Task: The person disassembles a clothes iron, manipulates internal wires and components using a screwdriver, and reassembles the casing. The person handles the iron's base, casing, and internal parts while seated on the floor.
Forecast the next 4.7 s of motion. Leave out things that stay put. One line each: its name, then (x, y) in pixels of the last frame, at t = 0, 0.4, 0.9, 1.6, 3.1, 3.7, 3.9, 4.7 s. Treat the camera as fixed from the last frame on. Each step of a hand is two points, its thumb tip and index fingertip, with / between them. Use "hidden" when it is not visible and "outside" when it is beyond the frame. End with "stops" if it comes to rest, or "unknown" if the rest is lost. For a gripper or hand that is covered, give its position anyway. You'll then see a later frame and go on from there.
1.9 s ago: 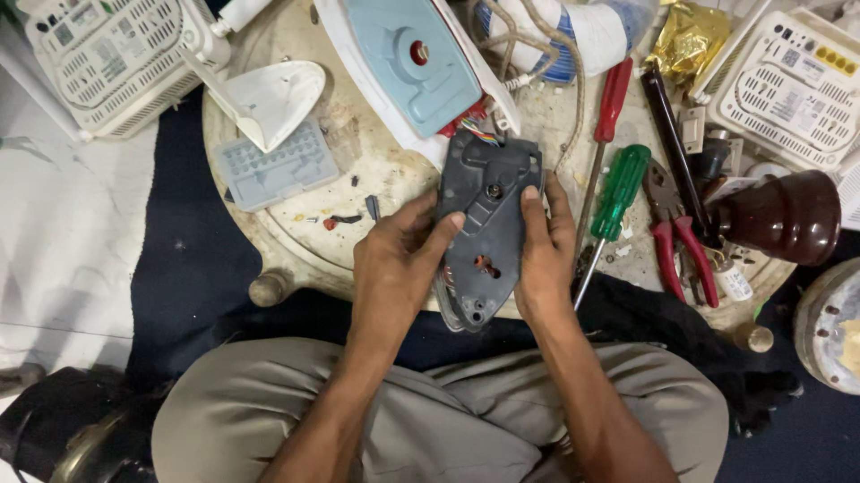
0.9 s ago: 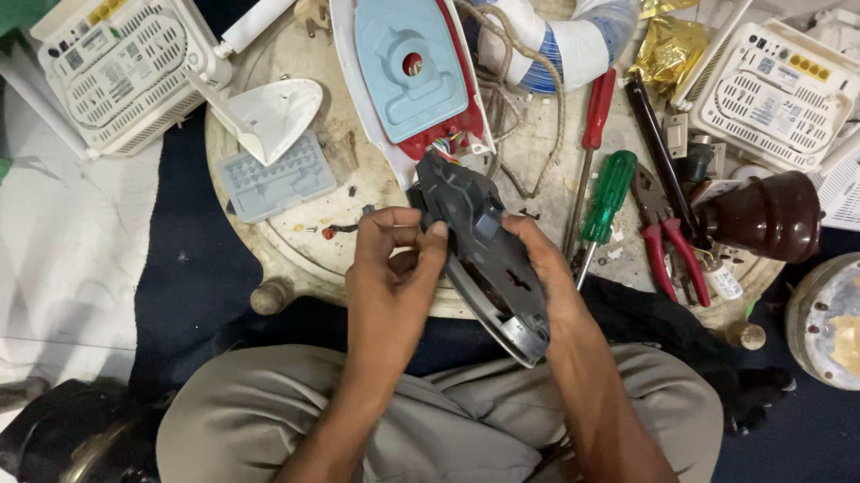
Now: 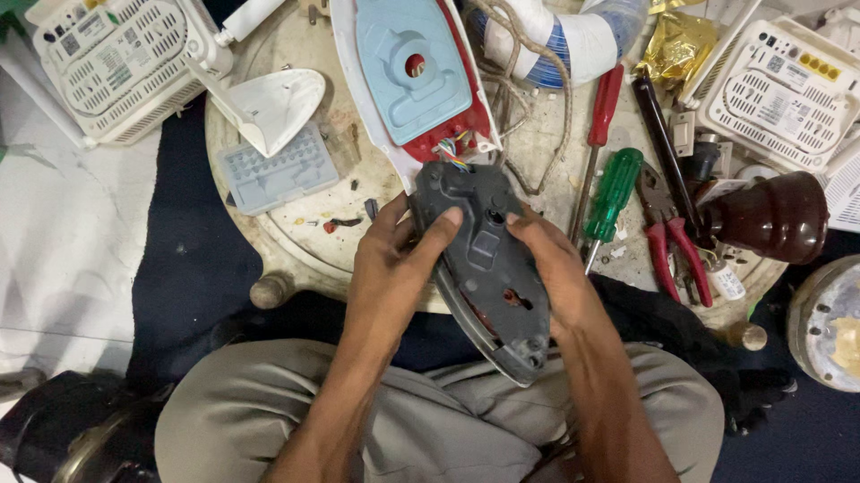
dark grey iron base with soleplate: (484, 266) (474, 269) (468, 270) (473, 267) (557, 245) (579, 234) (595, 223) (604, 189)
white and red iron housing with blue water tank: (414, 74) (414, 74) (414, 74) (414, 74) (424, 91) (424, 92) (436, 84) (446, 94)
left hand: (450, 215)/(432, 191) (435, 202)/(427, 193) (428, 196)/(416, 183) (430, 195)/(424, 188) (496, 256)/(546, 171) (506, 226)/(592, 144) (513, 228)/(600, 130) (447, 148)/(391, 128)
right hand: (515, 221)/(493, 214) (509, 217)/(501, 194) (503, 222)/(501, 193) (506, 223)/(481, 212) (562, 281)/(550, 233) (593, 286)/(603, 212) (574, 264)/(600, 227) (639, 240)/(647, 220)

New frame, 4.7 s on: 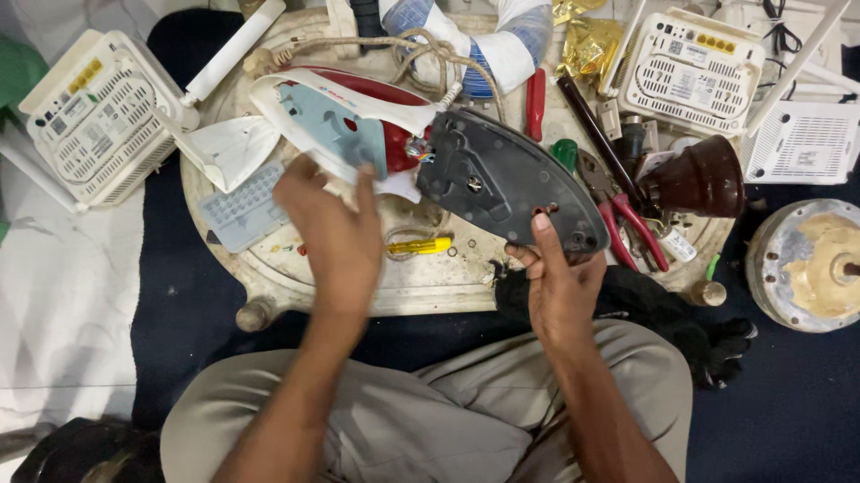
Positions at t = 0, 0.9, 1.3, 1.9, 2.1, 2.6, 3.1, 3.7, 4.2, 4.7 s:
dark grey iron base with soleplate: (508, 185) (524, 167) (494, 172) (509, 187) (491, 195) (482, 188) (573, 167) (585, 183) (547, 179) (521, 159)
white and red iron housing with blue water tank: (347, 125) (275, 95) (229, 126) (283, 148) (286, 146) (280, 143) (326, 162) (406, 285) (427, 329) (478, 350)
left hand: (364, 170)/(314, 160) (372, 143)/(330, 117) (309, 166)/(288, 150) (318, 165)/(321, 159) (345, 172)/(336, 175) (448, 223)/(431, 210) (510, 228)/(499, 156) (504, 226)/(474, 141) (465, 224)/(463, 202) (456, 253)/(449, 234)
right hand: (544, 224)/(552, 207) (575, 197)/(577, 172) (548, 191)/(544, 173) (586, 187)/(554, 174) (565, 204)/(527, 187) (546, 201)/(533, 188) (668, 167)/(628, 139) (679, 148)/(625, 129) (612, 140)/(568, 134) (568, 149)/(537, 147)

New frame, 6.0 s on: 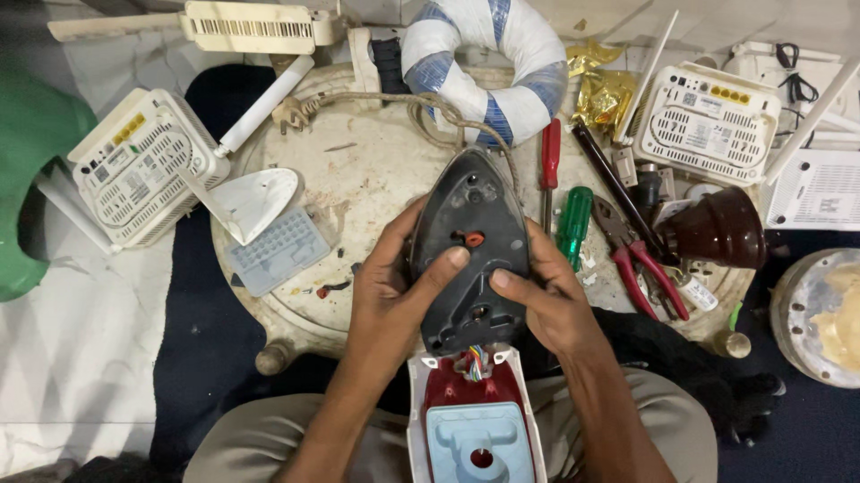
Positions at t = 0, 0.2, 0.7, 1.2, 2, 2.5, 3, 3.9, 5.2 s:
dark grey iron base with soleplate: (470, 252) (473, 257) (477, 253) (485, 251) (481, 255) (480, 254) (478, 254) (477, 256) (494, 235)
left hand: (461, 258)/(441, 196) (462, 263)/(447, 205) (452, 250)/(435, 197) (457, 247)/(450, 202) (460, 245)/(454, 207) (464, 246)/(458, 206) (464, 246)/(454, 207) (466, 246)/(463, 211) (497, 289)/(448, 215)
right hand: (496, 277)/(492, 216) (498, 284)/(493, 223) (489, 271)/(489, 238) (486, 272)/(489, 235) (482, 276)/(487, 224) (485, 274)/(493, 221) (483, 263)/(486, 225) (475, 261)/(482, 221) (495, 229)/(503, 202)

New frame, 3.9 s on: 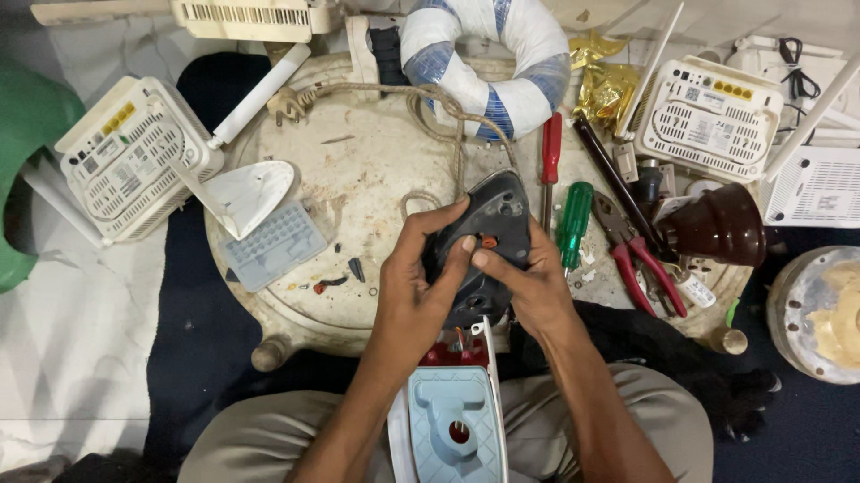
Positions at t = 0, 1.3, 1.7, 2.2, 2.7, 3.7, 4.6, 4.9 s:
dark grey iron base with soleplate: (480, 251) (498, 230) (494, 226) (499, 225) (504, 228) (506, 229) (505, 222) (507, 221)
left hand: (470, 242)/(466, 206) (500, 286)/(451, 209) (506, 286)/(444, 202) (502, 277)/(447, 199) (502, 283)/(452, 202) stops
right hand: (478, 256)/(485, 214) (498, 223)/(507, 196) (519, 216)/(512, 188) (554, 208)/(524, 201) (556, 207)/(523, 205) (549, 207)/(520, 202) (569, 198)/(537, 187) (566, 202)/(534, 197)

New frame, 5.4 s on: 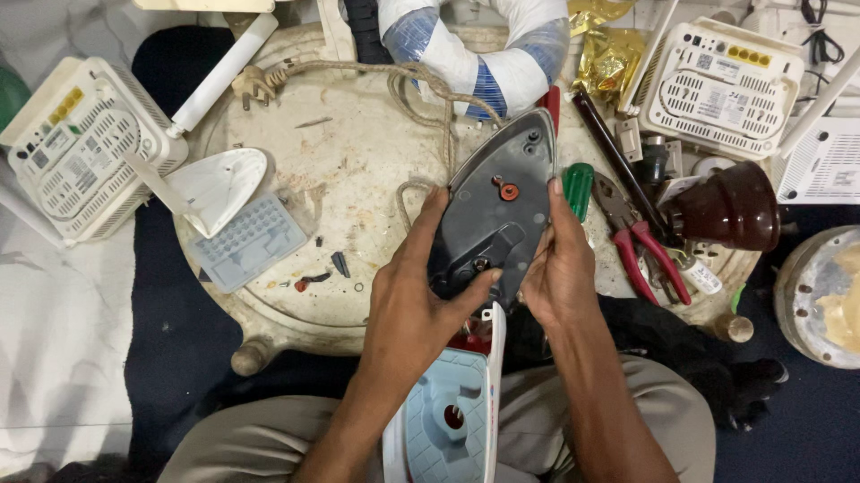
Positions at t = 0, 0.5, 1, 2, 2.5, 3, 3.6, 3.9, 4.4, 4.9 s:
left hand: (496, 274)/(438, 187) (493, 273)/(437, 190) (495, 276)/(433, 194) (498, 280)/(436, 206) (482, 252)/(445, 219) (474, 224)/(458, 213) (463, 219)/(445, 213) (470, 222)/(442, 216) (473, 233)/(444, 225) (470, 220)/(441, 210)
right hand: (558, 185)/(520, 179) (521, 208)/(517, 179) (502, 217)/(509, 185) (500, 218)/(515, 189) (502, 220)/(520, 192) (499, 227)/(517, 200) (484, 234)/(502, 191) (490, 235)/(502, 190) (498, 224)/(508, 196) (490, 215)/(501, 190)

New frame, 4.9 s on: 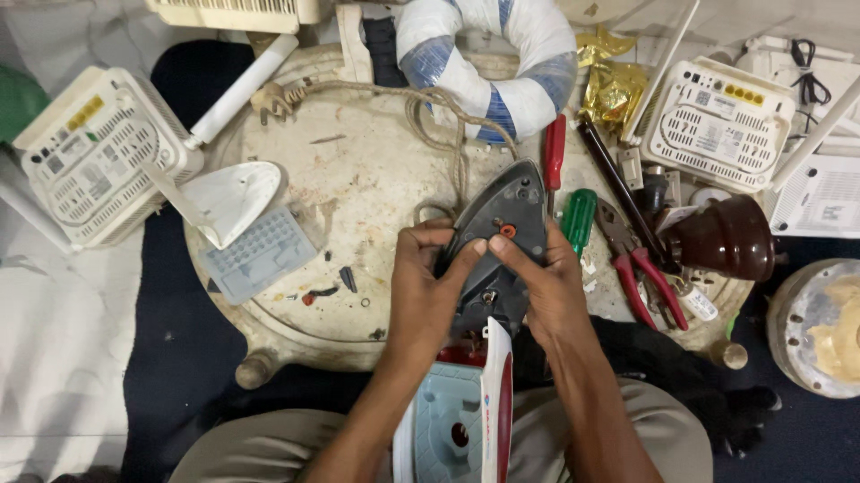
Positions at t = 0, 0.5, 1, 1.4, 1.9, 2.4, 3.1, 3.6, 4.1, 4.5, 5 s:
dark grey iron base with soleplate: (499, 248) (499, 249) (493, 254) (494, 253) (488, 254) (486, 257) (480, 261) (483, 260) (483, 256) (488, 254) (481, 254)
small metal screw: (378, 334) (378, 334) hidden hidden hidden (469, 243) (478, 223) (479, 219) (474, 217) (471, 217) (467, 218)
left hand: (479, 247)/(451, 236) (470, 252)/(449, 245) (394, 256)/(391, 244) (374, 317)/(374, 310) (377, 314)/(368, 290) (461, 255)/(467, 233) (465, 240)/(470, 215) (470, 233)/(468, 207) (467, 228)/(457, 207) stops
right hand: (498, 242)/(508, 218) (493, 247)/(505, 217) (496, 244)/(508, 212) (501, 244)/(515, 208) (494, 245)/(508, 206) (482, 254)/(494, 226) (468, 267)/(481, 229) (464, 271)/(478, 229) (467, 271)/(480, 231) (464, 269)/(478, 235) (453, 277)/(473, 238)

